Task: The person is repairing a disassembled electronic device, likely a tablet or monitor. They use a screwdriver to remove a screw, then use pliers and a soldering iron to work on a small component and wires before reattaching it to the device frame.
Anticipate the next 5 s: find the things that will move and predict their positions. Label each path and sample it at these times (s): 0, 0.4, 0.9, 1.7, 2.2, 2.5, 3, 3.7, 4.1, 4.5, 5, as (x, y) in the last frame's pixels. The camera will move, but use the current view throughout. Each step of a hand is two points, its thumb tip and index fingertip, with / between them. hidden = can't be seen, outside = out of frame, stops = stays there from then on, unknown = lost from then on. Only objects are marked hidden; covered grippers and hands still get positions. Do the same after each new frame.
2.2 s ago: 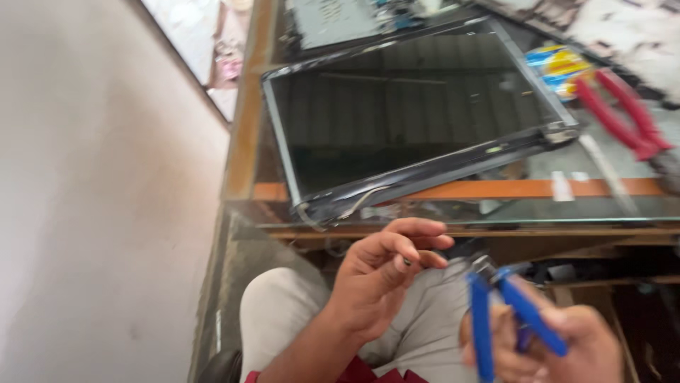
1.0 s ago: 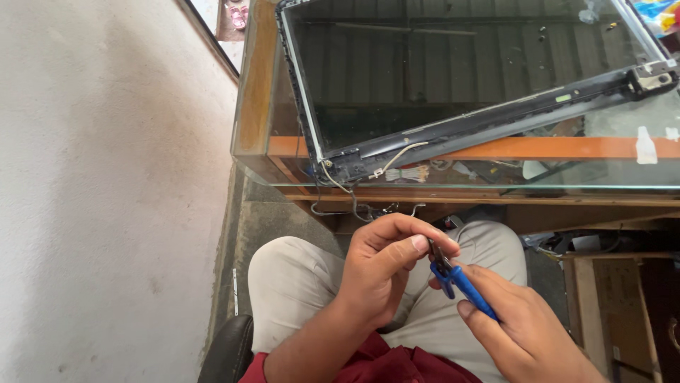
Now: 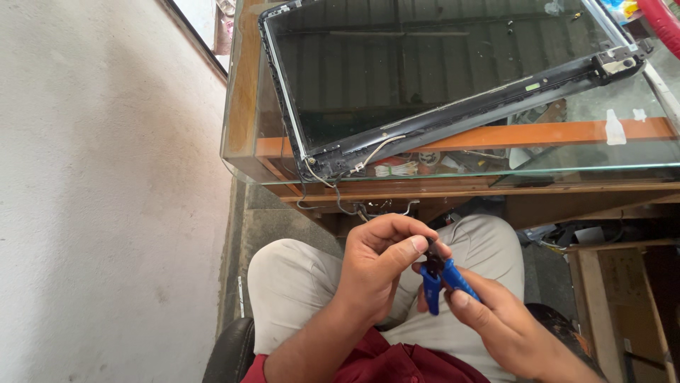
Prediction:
blue-handled cutting pliers: (439, 276) (446, 276) (424, 265) (403, 266) (404, 264) (407, 273) (416, 280) (427, 281) (432, 283) (447, 290) hidden
blue precision screwdriver: hidden (462, 311) (476, 299) (496, 280) (549, 309) (504, 323) (510, 315) (521, 317) (527, 319) (535, 332) (535, 355)
small brass insert with screw: (430, 242) (441, 239) (421, 241) hidden hidden (398, 254) (413, 264) (424, 268) (429, 269) hidden hidden
left hand: (417, 241)/(429, 236) (435, 263)/(463, 245) (436, 258)/(450, 275) (417, 264)/(434, 250) (385, 258)/(434, 243) (382, 261)/(432, 236) (394, 264)/(453, 262) (409, 268)/(466, 276) (414, 270)/(467, 278) (432, 278)/(472, 294) (444, 298)/(470, 320)
right hand: (457, 290)/(428, 283) (476, 285)/(429, 293) (450, 284)/(430, 284) (498, 258)/(469, 242) (557, 315)/(566, 256) (539, 343)/(555, 312) (555, 347)/(571, 313) (596, 337)/(517, 294) (582, 346)/(517, 293) (480, 323)/(500, 292) (488, 342)/(513, 317)

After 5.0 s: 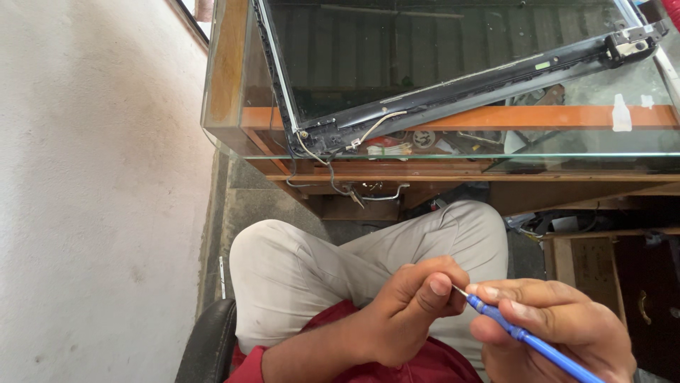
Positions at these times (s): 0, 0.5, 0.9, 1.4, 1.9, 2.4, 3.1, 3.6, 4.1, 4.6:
blue-handled cutting pliers: hidden hidden hidden (345, 253) (354, 265) (360, 273) (358, 274) (363, 280) hidden hidden
blue precision screwdriver: (531, 340) (531, 352) (494, 289) (492, 325) (514, 358) (518, 382) (515, 374) (511, 375) (496, 342) outside
left hand: (440, 282)/(463, 305) (444, 291)/(466, 316) (416, 275)/(419, 283) (448, 344)/(426, 309) outside/(418, 347) outside/(426, 367) outside/(421, 364) outside/(426, 363) (434, 332)/(413, 323) (453, 267)/(456, 301)
right hand: (484, 327)/(511, 302) (483, 332)/(504, 316) (476, 300)/(516, 282) (509, 329)/(488, 316) (527, 375)/(499, 335) outside/(510, 360) outside/(491, 341) outside/(510, 353) (540, 336)/(552, 323) outside

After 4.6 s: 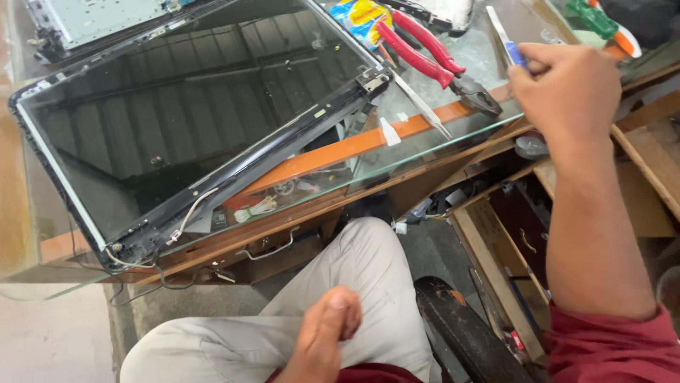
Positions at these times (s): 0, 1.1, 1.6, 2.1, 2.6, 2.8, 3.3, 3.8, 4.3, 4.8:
blue-handled cutting pliers: hidden hidden (386, 317) (432, 316) (383, 303) (363, 313) (315, 336) (352, 309) (390, 299) (401, 297)
blue precision screwdriver: (515, 55) (483, 55) stops
left hand: (334, 295)/(351, 324) (347, 295)/(354, 324) (386, 280)/(390, 308) (434, 269)/(438, 299) (372, 265)/(390, 285) (338, 281)/(352, 303) (296, 297)/(314, 317) (334, 266)/(349, 287) (375, 255)/(388, 278) (388, 252)/(398, 275)
right hand: (525, 70)/(530, 51) (525, 123)/(517, 125) (514, 108)/(494, 127) (516, 132)/(491, 146) (409, 235)/(416, 218) (373, 253)/(374, 244) (347, 217)/(405, 182) (331, 233)/(375, 174) (348, 239)/(377, 174) (364, 238)/(396, 167)

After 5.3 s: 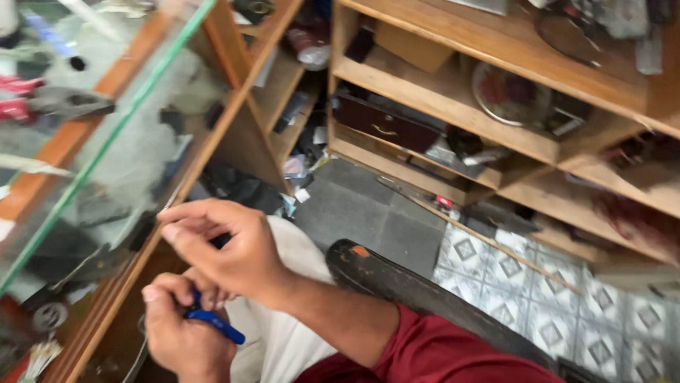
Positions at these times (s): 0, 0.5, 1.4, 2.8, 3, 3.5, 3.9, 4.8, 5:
blue-handled cutting pliers: (204, 315) (199, 367) outside hidden hidden outside outside outside outside
silver electric screwdriver: hidden hidden outside outside outside (108, 101) (130, 177) outside (240, 357)
left hand: (147, 293)/(189, 300) (154, 324)/(196, 328) outside outside outside outside/(132, 374) outside outside outside
right hand: (172, 236)/(165, 218) (149, 353)/(153, 346) outside (158, 142)/(152, 118) outside outside (178, 239)/(143, 213) (239, 382)/(198, 366) (269, 343)/(221, 342)

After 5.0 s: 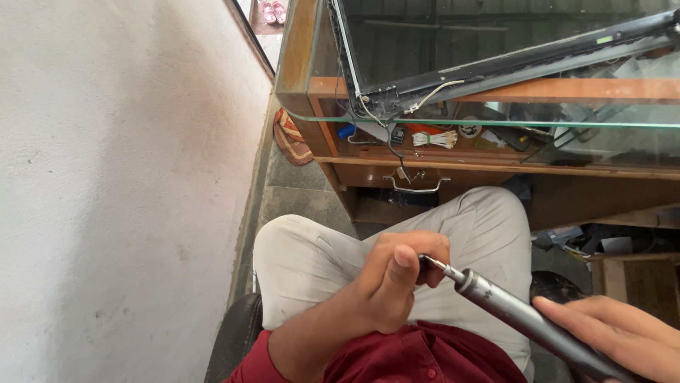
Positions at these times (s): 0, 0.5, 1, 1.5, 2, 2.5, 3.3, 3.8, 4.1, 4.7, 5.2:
blue-handled cutting pliers: (423, 264) (434, 264) (448, 284) hidden hidden hidden hidden hidden hidden hidden hidden
silver electric screwdriver: (521, 317) (539, 331) (564, 349) (577, 377) outside outside (579, 382) outside outside outside (518, 213)
left hand: (402, 250)/(431, 285) (413, 266)/(438, 284) (472, 338)/(444, 281) (490, 352)/(446, 300) (488, 368)/(443, 312) (490, 364)/(445, 311) (492, 351)/(442, 307) (490, 349)/(440, 307) (492, 353)/(442, 308) (491, 347)/(445, 305) (373, 215)/(388, 245)
right hand: (578, 357)/(545, 302) (584, 370)/(568, 327) outside/(579, 336) outside/(584, 356) (592, 381)/(587, 370) outside outside outside outside outside (543, 252)/(536, 209)

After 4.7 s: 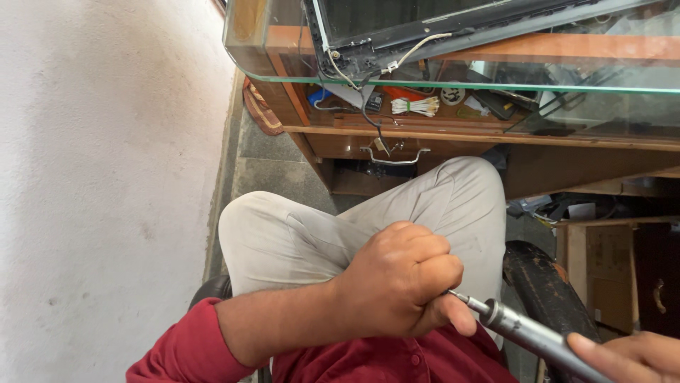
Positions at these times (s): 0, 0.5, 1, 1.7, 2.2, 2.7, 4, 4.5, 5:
blue-handled cutting pliers: hidden hidden (388, 226) (392, 222) (409, 243) (484, 233) (551, 304) (490, 303) (571, 274)
silver electric screwdriver: (544, 344) (499, 184) (473, 149) (432, 93) stops
small brass insert with screw: hidden hidden hidden hidden hidden (400, 202) (460, 251) (446, 241) (443, 235)
left hand: (477, 333)/(428, 287) (349, 190)/(367, 222) (364, 170)/(391, 213) (387, 191)/(407, 211) (409, 206)/(423, 206) (403, 214)/(407, 204) (458, 269)/(460, 258) (438, 249)/(438, 244) (427, 238)/(437, 240)
right hand: (584, 369)/(561, 352) (524, 224)/(518, 180) (453, 72)/(451, 72) (425, 222)/(433, 171) (405, 268)/(421, 201) (468, 252)/(449, 226) (455, 271)/(515, 259) (435, 250)/(460, 259) (473, 239)/(530, 228)

